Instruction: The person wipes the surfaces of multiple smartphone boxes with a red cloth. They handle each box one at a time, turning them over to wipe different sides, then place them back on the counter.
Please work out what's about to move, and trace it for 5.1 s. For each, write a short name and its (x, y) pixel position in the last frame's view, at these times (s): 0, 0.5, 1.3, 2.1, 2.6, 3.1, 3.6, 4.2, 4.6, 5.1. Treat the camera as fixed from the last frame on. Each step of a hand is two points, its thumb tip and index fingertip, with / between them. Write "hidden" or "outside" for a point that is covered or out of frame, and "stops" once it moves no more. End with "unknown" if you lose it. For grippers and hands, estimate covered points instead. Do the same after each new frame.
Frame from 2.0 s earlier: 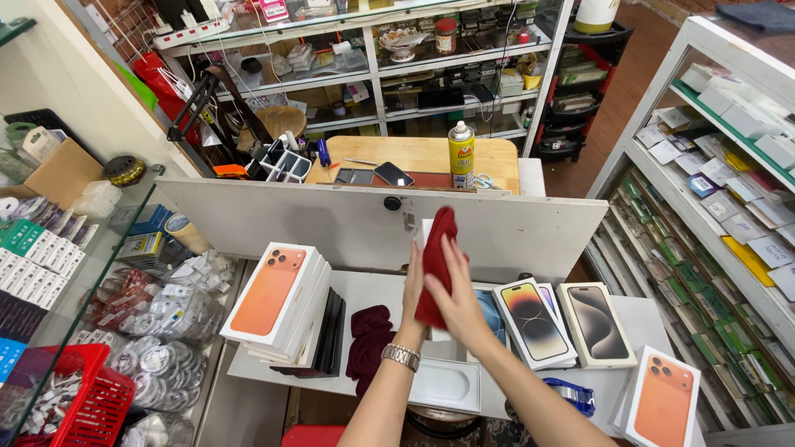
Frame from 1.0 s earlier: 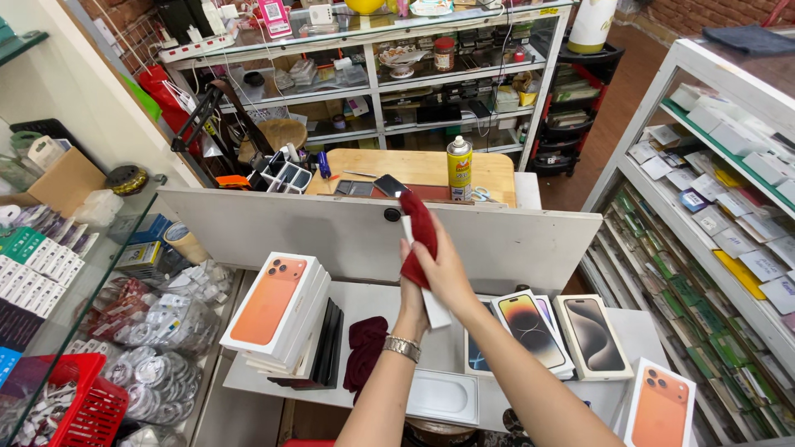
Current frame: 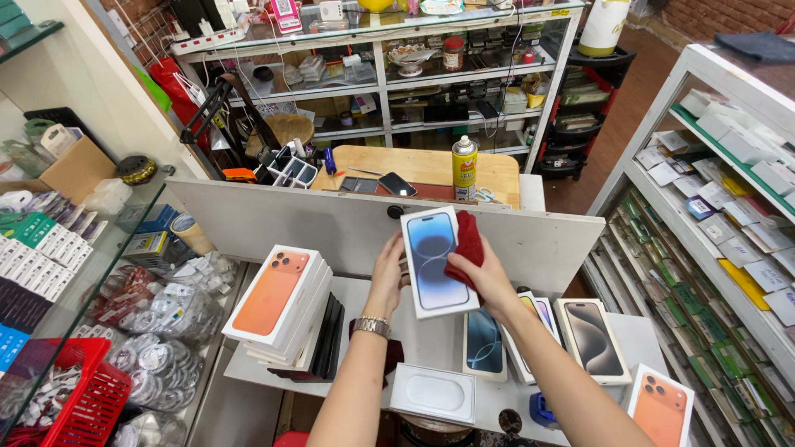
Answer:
red cloth: (467, 246) (453, 206) (392, 250) (444, 288) (399, 280) (509, 281) (573, 320) (500, 260) (533, 242) (498, 243)
white phone box with light blue screen picture: (439, 262) (442, 295) (406, 322) (336, 273) (272, 288) (258, 283) stops
white phone box with gold screen picture: (532, 313) (532, 313) (532, 313) (532, 313) (532, 313) (532, 313) (533, 324) (513, 301) (512, 263) (485, 282)
left hand: (404, 238)/(408, 233) (426, 251)/(446, 254) (368, 253)/(399, 239) (308, 221)/(331, 217) (331, 261)/(276, 229) (466, 284)/(454, 279) (515, 329)/(509, 330) (463, 266)/(486, 285) (494, 301)/(486, 282) (477, 295)/(473, 287)
right hand: (451, 257)/(457, 236) (467, 197)/(472, 189) (401, 288)/(401, 246) (450, 279)/(449, 284) (416, 265)/(406, 275) (545, 271)/(527, 269) (595, 317)/(579, 321) (482, 284)/(496, 259) (547, 245)/(542, 243) (512, 233)/(505, 235)

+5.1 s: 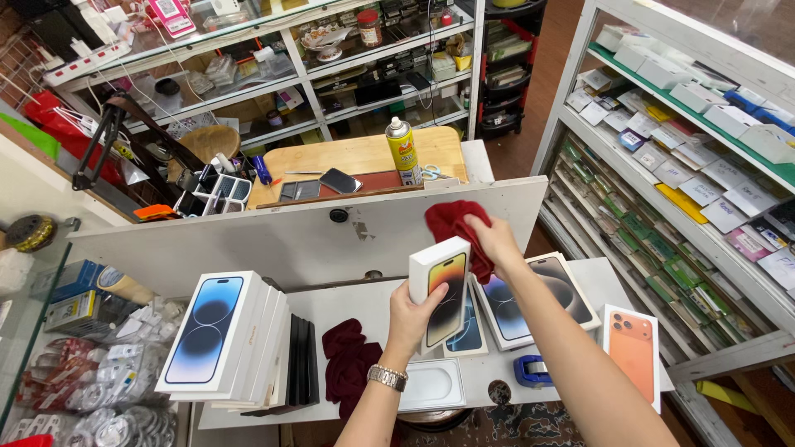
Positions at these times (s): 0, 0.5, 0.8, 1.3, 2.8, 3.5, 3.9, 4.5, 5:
red cloth: (456, 226) (468, 274) (481, 249) (462, 254) (456, 226) (453, 271) (497, 253) (498, 256) (465, 287)
white phone box with gold screen picture: (442, 293) (419, 252) (401, 255) (406, 269) (437, 266) (395, 279) (407, 305) (402, 317) (402, 317)
cream phone box lid with blue rings picture: (468, 330) (468, 330) (468, 330) (468, 330) (468, 330) (468, 330) (468, 330) (461, 301) (452, 261)
left hand: (445, 285)/(440, 277) (379, 227)/(403, 220) (356, 250)/(390, 223) (361, 270)/(395, 245) (429, 243)/(419, 242) (398, 265)/(364, 265) (409, 298)/(378, 283) (476, 308)/(422, 291) (435, 268)/(441, 266)
right hand: (467, 214)/(460, 216) (461, 261)/(451, 265) (479, 237)/(475, 236) (473, 253)/(478, 245) (466, 214)/(441, 221) (448, 257)/(451, 264) (499, 239)/(498, 246) (501, 240)/(497, 246) (453, 307)/(464, 270)

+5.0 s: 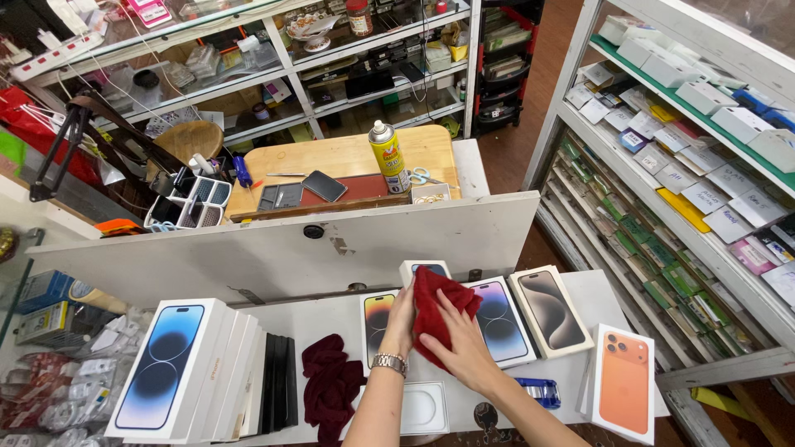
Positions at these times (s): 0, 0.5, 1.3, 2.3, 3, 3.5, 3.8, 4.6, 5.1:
red cloth: (440, 310) (491, 266) (441, 258) (456, 300) (486, 306) (466, 313) (450, 292) (463, 292) (397, 314)
cream phone box lid with blue rings picture: (426, 283) (421, 314) (432, 308) (404, 295) (433, 292) (416, 289) (397, 302) (390, 301) (362, 278)
white phone box tray: (421, 409) (421, 409) (421, 409) (405, 402) (372, 312) (362, 275) (349, 253) (357, 271) (373, 265)
left hand: (412, 283)/(419, 280) (394, 281)/(407, 279) (439, 323)/(428, 292) (356, 394)/(355, 392) (328, 278)/(329, 277) (350, 265)/(344, 251) (372, 272)/(351, 259) (389, 280)/(381, 276) (357, 283)/(397, 274)
right hand: (426, 333)/(439, 291) (494, 256)/(502, 250) (449, 257)/(445, 249) (444, 293)/(446, 281) (476, 291)/(464, 294) (455, 297)/(453, 289) (451, 281)/(456, 259) (471, 290)/(466, 279) (375, 366)/(381, 311)

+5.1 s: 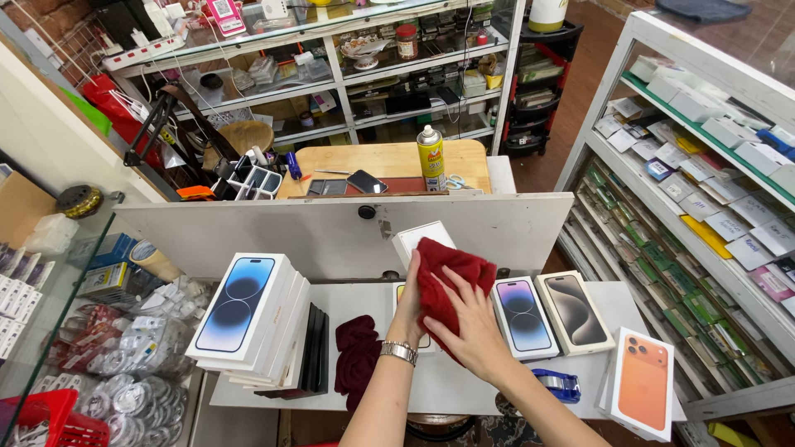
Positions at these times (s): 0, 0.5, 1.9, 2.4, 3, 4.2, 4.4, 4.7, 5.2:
red cloth: (450, 279) (499, 231) (550, 270) (566, 289) (556, 241) (469, 265) (469, 313) (496, 285) (549, 285)
cream phone box lid with blue rings picture: (420, 248) (458, 305) (419, 316) (419, 316) (419, 316) (419, 316) (419, 316) hidden hidden
white phone box tray: (425, 245) (459, 306) hidden hidden hidden hidden hidden hidden hidden
white phone box with purple screen picture: (523, 317) (523, 317) (523, 317) (544, 269) (548, 235) (445, 285) (425, 278) (410, 303) (412, 302)
left hand: (412, 254)/(445, 256) (425, 265)/(468, 273) (467, 294)/(442, 274) (510, 306)/(496, 305) (496, 293)/(487, 270) (414, 270)/(413, 263) (401, 260)/(390, 257) (403, 285)/(387, 279) (433, 281)/(416, 264)
right hand: (427, 322)/(436, 276) (495, 225)/(505, 214) (562, 263)/(556, 266) (575, 282)/(563, 291) (566, 237)/(555, 230) (476, 277)/(451, 271) (478, 281)/(452, 281) (529, 270)/(506, 267) (582, 273)/(562, 269)

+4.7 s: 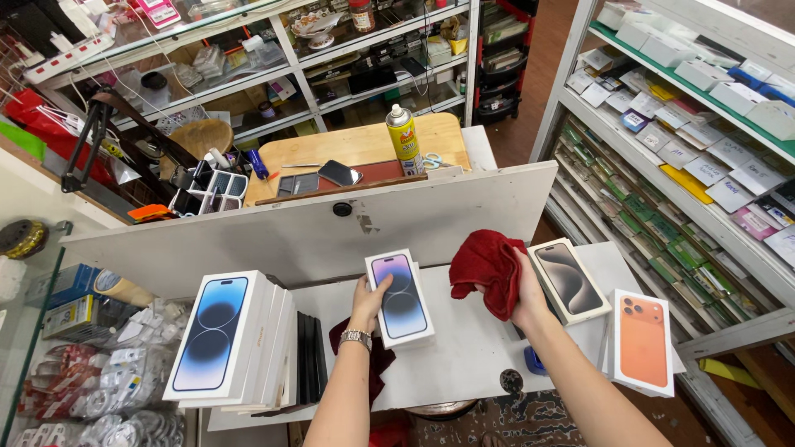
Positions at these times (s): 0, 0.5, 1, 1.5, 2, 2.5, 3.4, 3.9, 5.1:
red cloth: (484, 267) (536, 255) (546, 266) (531, 280) (529, 286) (526, 278) (498, 321) stops
black phone box with teal picture: (526, 295) (526, 295) (514, 294) (507, 291) (504, 294) (484, 254) (436, 263) (436, 276) (454, 301)
left hand: (390, 277)/(372, 273) (419, 268)/(400, 253) (494, 279)/(497, 289) (494, 276)/(475, 263) (491, 278)/(476, 278) (469, 273)/(461, 250) (445, 305)/(465, 278) (438, 308)/(454, 279) (458, 309)/(448, 281)
right hand: (516, 247)/(492, 246) (568, 241)/(547, 239) (552, 253)/(536, 264) (530, 275)/(517, 289) (531, 280)/(521, 291) (522, 267)/(529, 262) (485, 270)/(487, 269) (500, 240)/(495, 244) (475, 285)/(472, 278)

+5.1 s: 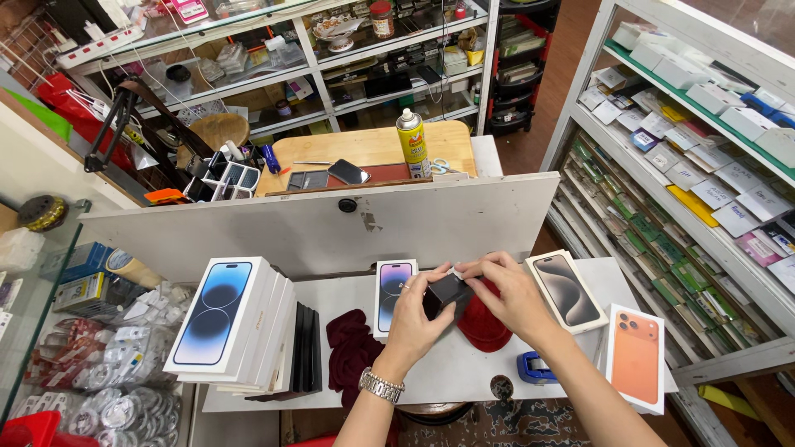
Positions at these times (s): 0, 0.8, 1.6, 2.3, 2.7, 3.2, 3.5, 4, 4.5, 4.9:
red cloth: (482, 323) (482, 323) (481, 303) (453, 234) (416, 242) (456, 262) (441, 295) (473, 276) (606, 284) (688, 356)
black phone box with teal picture: (446, 293) (466, 301) (401, 304) (444, 276) (472, 287) (427, 309) (412, 300) (393, 302) stops
left hand: (452, 307)/(445, 278) (458, 319)/(456, 294) (360, 288)/(362, 281) (457, 282)/(446, 260) (400, 257)/(402, 249) (401, 261)/(386, 267) (380, 260)/(370, 263) (391, 264)/(367, 265) (521, 289)/(521, 289) (598, 350)/(583, 346)
right hand: (471, 285)/(467, 277) (499, 249)/(497, 248) (471, 327)/(481, 287) (452, 244)/(457, 232) (417, 281)/(421, 248) (469, 266)/(446, 269) (449, 285)/(424, 293) (472, 289)/(479, 284) (612, 289)/(610, 282) (673, 359)/(687, 355)

